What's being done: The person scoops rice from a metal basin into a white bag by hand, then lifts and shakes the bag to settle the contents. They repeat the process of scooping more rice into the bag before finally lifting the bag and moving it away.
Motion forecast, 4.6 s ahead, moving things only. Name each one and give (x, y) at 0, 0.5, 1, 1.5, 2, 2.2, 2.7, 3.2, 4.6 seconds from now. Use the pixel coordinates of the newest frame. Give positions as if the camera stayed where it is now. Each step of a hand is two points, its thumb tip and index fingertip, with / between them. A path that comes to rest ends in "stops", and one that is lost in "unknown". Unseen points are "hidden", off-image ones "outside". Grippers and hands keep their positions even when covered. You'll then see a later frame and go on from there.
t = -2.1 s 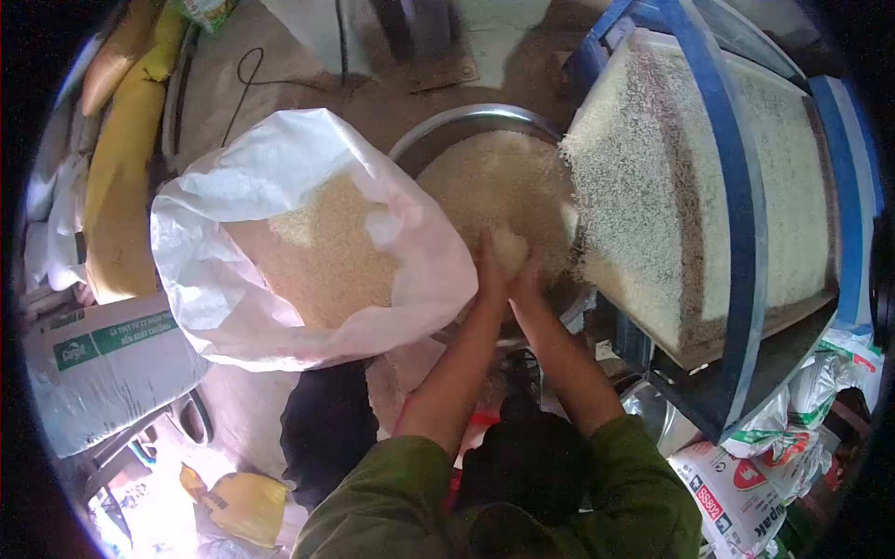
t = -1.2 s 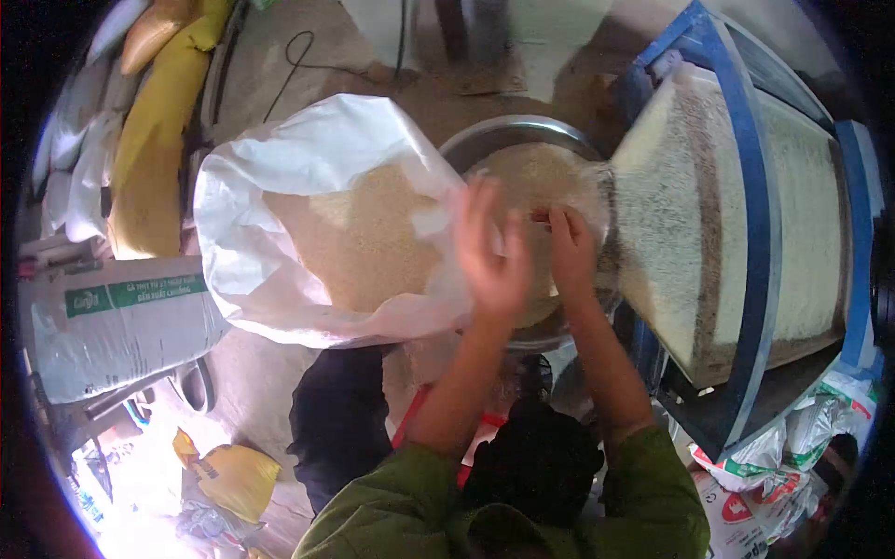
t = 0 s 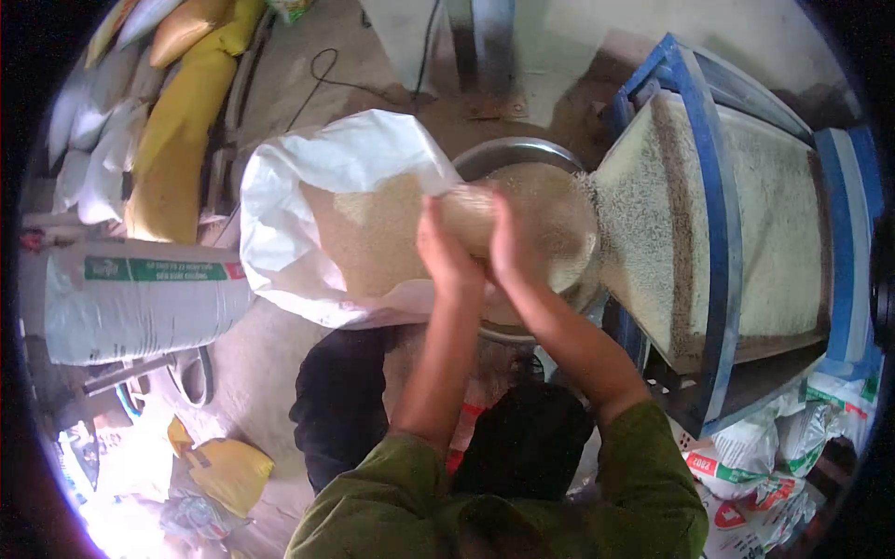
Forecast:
left hand: (426, 202)/(448, 195) (529, 230)/(524, 218) (524, 248)/(512, 245) (508, 210)/(527, 210) (385, 209)/(391, 208) (445, 210)/(445, 204) (518, 253)/(500, 240) (509, 223)/(524, 222) (517, 234)/(517, 239)
right hand: (495, 195)/(476, 194) (534, 223)/(532, 219) (550, 252)/(544, 245) (573, 216)/(553, 207) (432, 217)/(432, 213) (519, 210)/(514, 210) (549, 243)/(547, 240) (568, 227)/(549, 222) (551, 246)/(541, 240)

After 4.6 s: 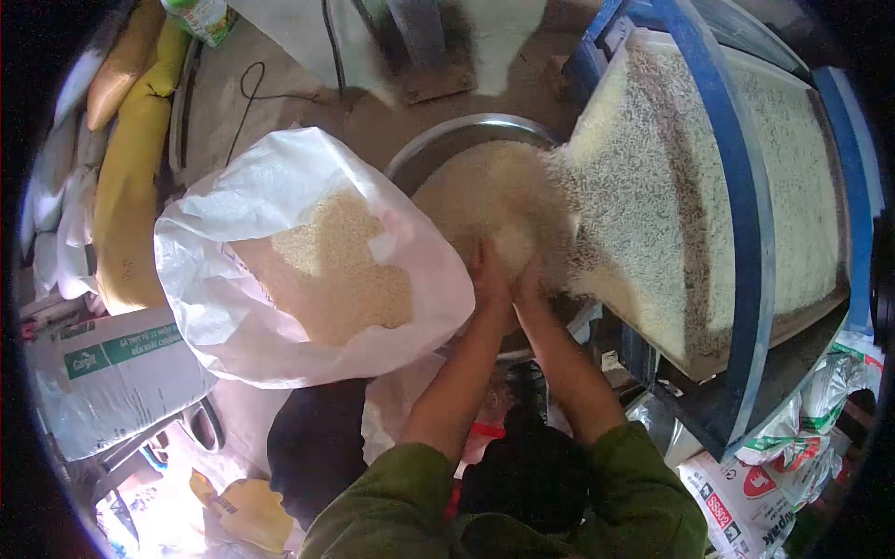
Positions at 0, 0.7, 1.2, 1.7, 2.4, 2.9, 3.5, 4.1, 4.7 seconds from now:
white woven rice sack: (312, 261) (312, 261) (322, 267) (318, 273) (172, 267) (155, 252) (197, 253) (117, 252) (104, 242)
left hand: (483, 239)/(485, 241) (283, 251)/(298, 238) (336, 196)/(323, 204) (244, 336)/(248, 343) (109, 358)/(121, 346) (86, 307)/(98, 300) (155, 369)/(185, 372) (79, 337)/(87, 337) (87, 327)/(91, 329)
right hand: (528, 242)/(516, 235) (331, 267)/(340, 249) (401, 250)/(418, 236) (351, 279)/(378, 287) (82, 223)/(84, 250) (72, 192)/(79, 218) (112, 233)/(119, 263) unknown

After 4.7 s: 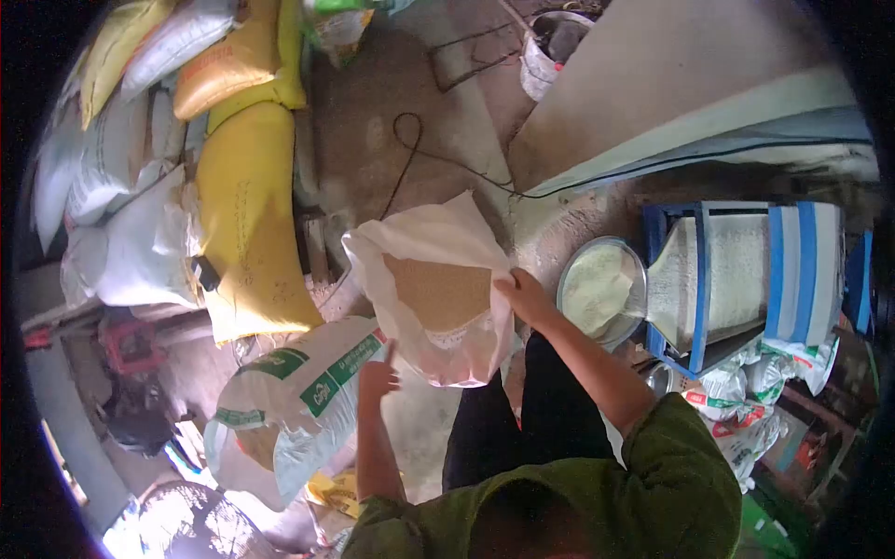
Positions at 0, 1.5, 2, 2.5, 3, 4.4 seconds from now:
white woven rice sack: (434, 291) (518, 307) stops
red plastic stool: (563, 405) (563, 405) (563, 405) (566, 419) (558, 424) (578, 416)
left hand: (396, 360)/(392, 360) (496, 359)/(488, 356) (505, 365)/(492, 362) (483, 434)/(462, 432) (558, 435)/(538, 437) (527, 457)/(506, 450)
right hand: (498, 283)/(503, 285) (615, 333)/(608, 325) (621, 341)/(618, 340) (600, 435)/(600, 431) (575, 424)/(574, 417) (592, 481)/(591, 490)

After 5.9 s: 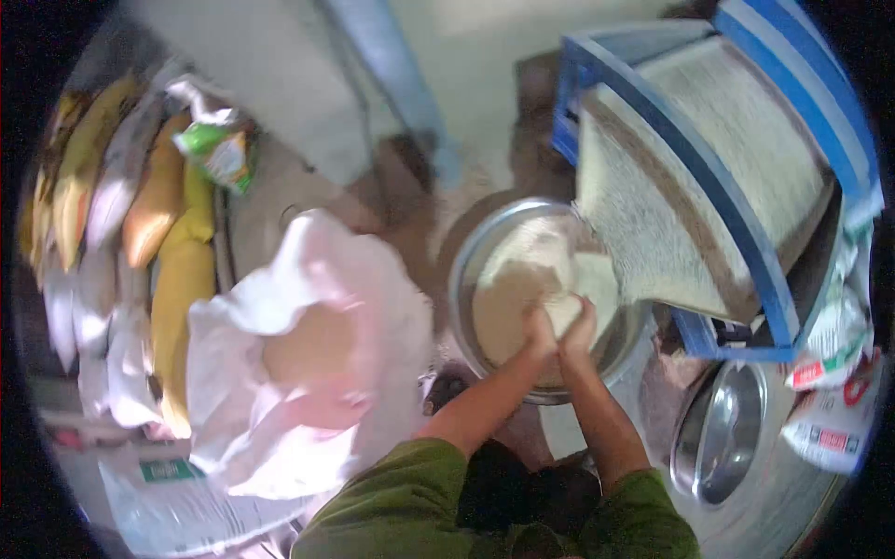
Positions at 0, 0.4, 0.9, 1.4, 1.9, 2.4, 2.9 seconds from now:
left hand: (542, 295)/(553, 291) (550, 288)/(568, 293) (191, 293)/(213, 283) (207, 306)/(234, 298) (602, 330)/(585, 301) (549, 305)/(540, 296) (548, 285)/(560, 281)
right hand: (587, 300)/(572, 294) (624, 303)/(600, 283) (233, 284)/(214, 285) (208, 317)/(243, 323) (600, 309)/(590, 314) (575, 303)/(570, 307) (600, 295)/(582, 289)

